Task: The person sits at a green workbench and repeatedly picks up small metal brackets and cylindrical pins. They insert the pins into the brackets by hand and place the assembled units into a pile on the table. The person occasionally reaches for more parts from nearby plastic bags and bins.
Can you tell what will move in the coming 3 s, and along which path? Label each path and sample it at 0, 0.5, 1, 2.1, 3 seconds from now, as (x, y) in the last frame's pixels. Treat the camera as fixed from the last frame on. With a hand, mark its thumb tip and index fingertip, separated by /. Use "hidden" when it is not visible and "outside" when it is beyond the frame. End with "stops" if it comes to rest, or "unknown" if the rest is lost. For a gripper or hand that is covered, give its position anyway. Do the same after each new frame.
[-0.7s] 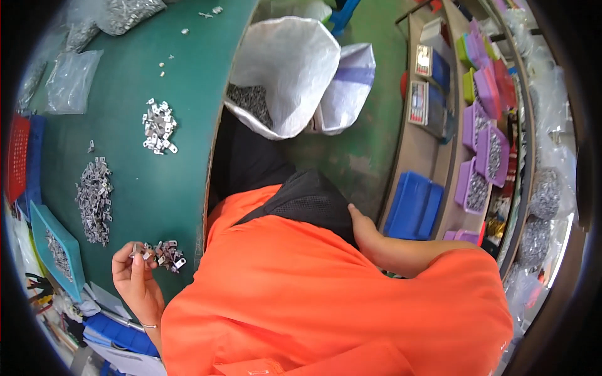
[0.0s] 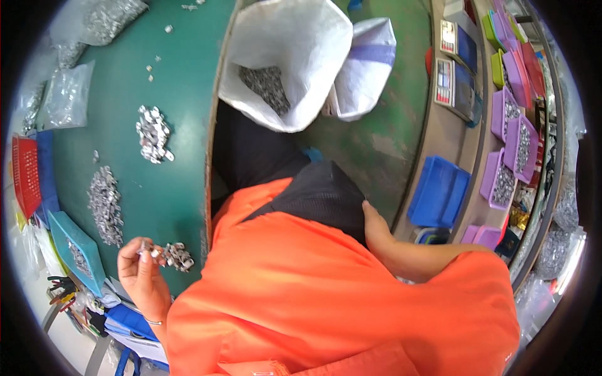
small bunch of metal brackets: (150, 250) (152, 254) hidden (141, 229) (141, 229)
left hand: (143, 252)/(138, 242) (157, 252)/(150, 248) (154, 259)/(150, 252) (144, 235)/(136, 228) (194, 256)/(152, 249)
right hand: (366, 201)/(353, 205) (335, 149)/(334, 135) (150, 265)/(139, 265) (143, 195)/(141, 195) (202, 254)/(152, 254)

